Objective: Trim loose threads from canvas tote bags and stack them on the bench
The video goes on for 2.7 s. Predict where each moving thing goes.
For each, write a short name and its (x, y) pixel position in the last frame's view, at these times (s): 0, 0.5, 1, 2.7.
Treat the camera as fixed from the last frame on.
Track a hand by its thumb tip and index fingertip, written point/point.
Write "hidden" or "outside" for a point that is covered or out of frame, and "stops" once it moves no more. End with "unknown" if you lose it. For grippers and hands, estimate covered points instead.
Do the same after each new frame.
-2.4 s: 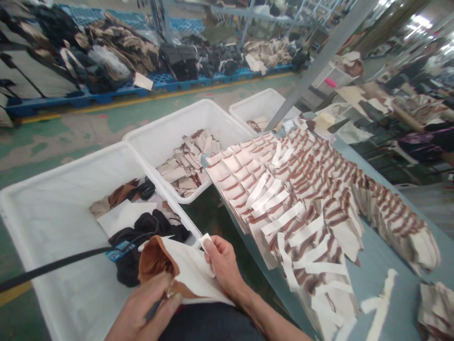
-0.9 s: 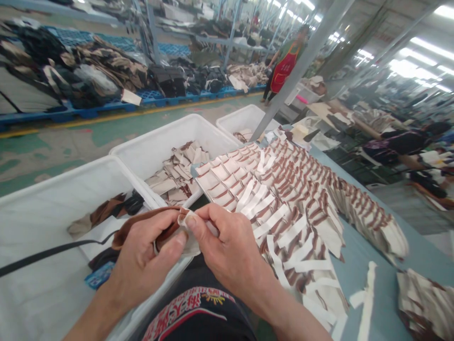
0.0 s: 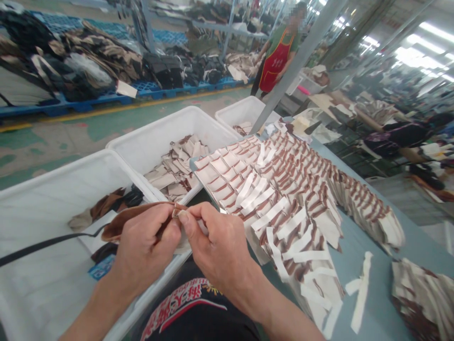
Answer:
cream canvas bag with brown lining: (175, 224) (174, 233) (177, 241) (191, 282)
left hand: (174, 216)/(172, 237) (166, 223)/(168, 245) (166, 227)/(181, 230) unknown
right hand: (180, 211)/(183, 223) (176, 215)/(182, 217) (179, 217)/(179, 227) (175, 239)/(193, 237)

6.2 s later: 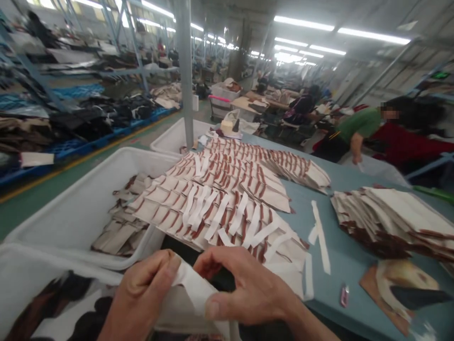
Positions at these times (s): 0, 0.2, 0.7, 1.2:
cream canvas bag with brown lining: (186, 303) (170, 289) (156, 304) (152, 295)
left hand: (173, 253)/(166, 288) (165, 263)/(150, 303) (149, 284)/(147, 310) (128, 288)/(143, 300)
right hand: (193, 307)/(197, 278) (163, 309)/(179, 286) (174, 306)/(174, 306) (183, 294)/(175, 295)

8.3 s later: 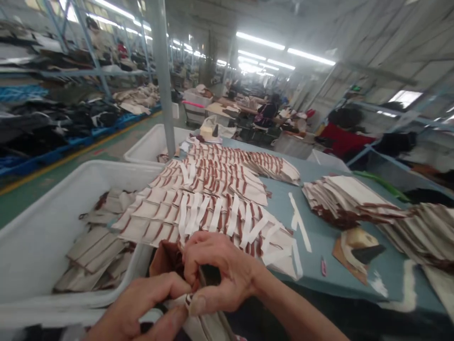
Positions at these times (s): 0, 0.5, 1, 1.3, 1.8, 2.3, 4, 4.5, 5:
cream canvas bag with brown lining: (195, 314) (194, 319) (206, 316) (202, 326) (198, 333) (186, 336) hidden hidden outside
right hand: outside/(193, 286) (184, 337)/(191, 291) (193, 340)/(195, 292) (186, 334)/(192, 298) (181, 320)/(187, 304) (165, 323)/(178, 304) unknown

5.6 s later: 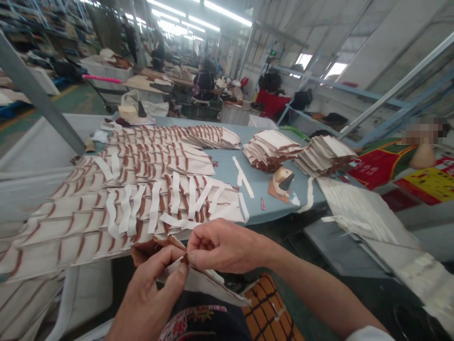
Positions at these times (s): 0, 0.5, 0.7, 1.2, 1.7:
cream canvas bag with brown lining: (195, 278) (196, 291) (193, 293) (175, 285) (183, 285)
left hand: (186, 259)/(187, 279) (188, 263)/(181, 285) (190, 266)/(183, 284) (170, 261)/(174, 275) (176, 270)/(180, 283)
right hand: (192, 264)/(198, 266) (188, 263)/(191, 262) (185, 263)/(188, 262) (178, 274)/(183, 267) (183, 279)/(187, 270)

